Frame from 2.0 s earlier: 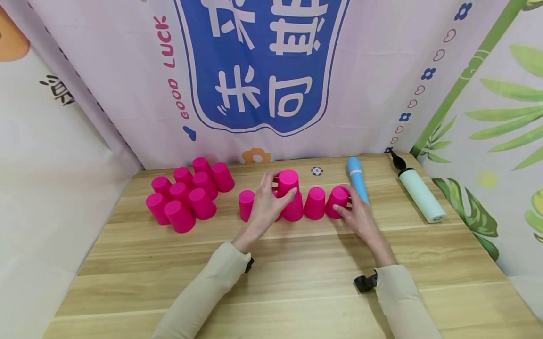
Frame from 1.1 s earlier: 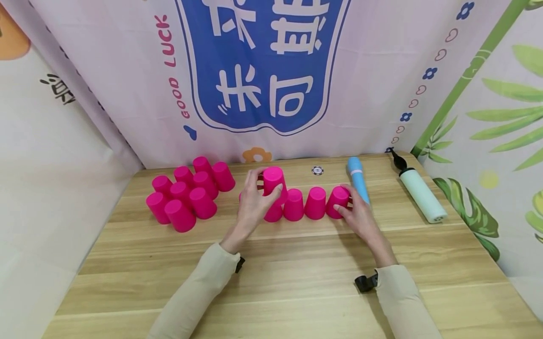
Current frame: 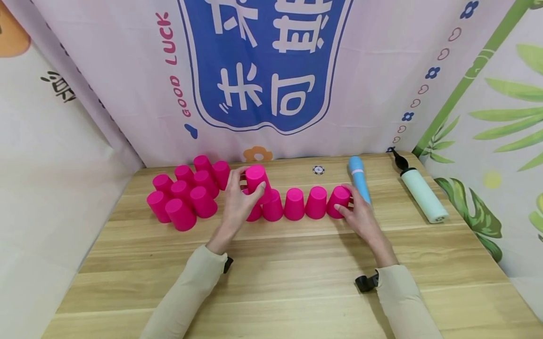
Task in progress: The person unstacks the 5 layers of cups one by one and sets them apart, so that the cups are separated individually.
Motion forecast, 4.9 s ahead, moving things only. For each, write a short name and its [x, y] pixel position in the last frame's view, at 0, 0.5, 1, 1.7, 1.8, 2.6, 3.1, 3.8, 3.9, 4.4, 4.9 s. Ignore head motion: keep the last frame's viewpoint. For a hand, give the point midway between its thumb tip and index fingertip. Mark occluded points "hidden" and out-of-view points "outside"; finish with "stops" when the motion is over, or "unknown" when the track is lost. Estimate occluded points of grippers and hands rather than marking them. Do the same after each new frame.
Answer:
pink plastic cup: [257, 182] [248, 181] [237, 184] [222, 191] [220, 191] [211, 200] [205, 206] [199, 217] stops
left hand: [250, 176] [241, 175] [229, 178] [214, 185] [211, 185] [202, 193] [196, 200] [190, 209] [190, 210] [190, 206] [235, 192]

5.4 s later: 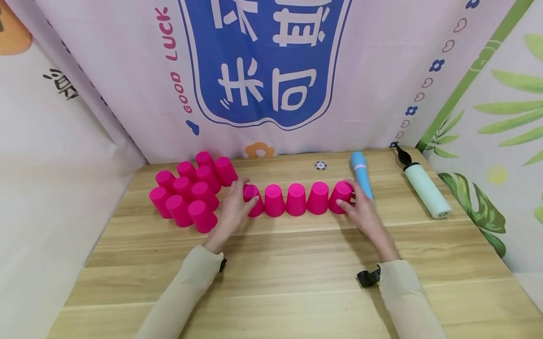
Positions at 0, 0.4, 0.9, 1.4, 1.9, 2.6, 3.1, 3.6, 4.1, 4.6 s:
pink plastic cup: [253, 201] [252, 201] [240, 198] [185, 190] [141, 199] [143, 213] [152, 220] stops
left hand: [246, 189] [245, 190] [231, 189] [181, 183] [134, 190] [131, 203] [142, 209] [137, 203] [236, 185] [268, 189]

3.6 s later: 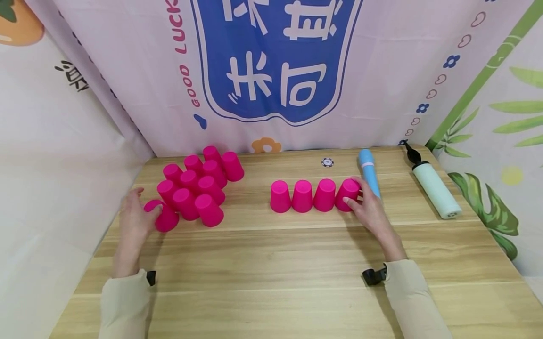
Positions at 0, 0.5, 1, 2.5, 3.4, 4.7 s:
pink plastic cup: [280, 196] [280, 196] [282, 197] [236, 195] [165, 198] [182, 226]
left hand: [146, 196] [243, 181] [275, 186] [228, 189] [161, 195] [172, 218]

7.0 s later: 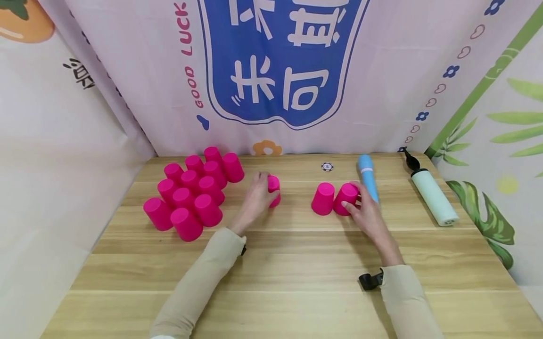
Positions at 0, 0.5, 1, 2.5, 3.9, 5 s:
pink plastic cup: [272, 190] [242, 182] [238, 181] [233, 180] stops
pink plastic cup: [322, 199] [322, 199] [322, 199] [325, 198] [256, 198] hidden
left hand: [267, 184] [233, 175] [228, 176] [319, 190] [249, 190] unknown

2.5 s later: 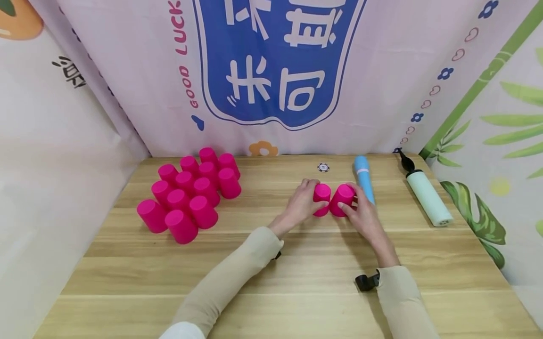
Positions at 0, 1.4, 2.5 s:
pink plastic cup: [322, 199] [252, 199] hidden
left hand: [315, 191] [245, 192] unknown

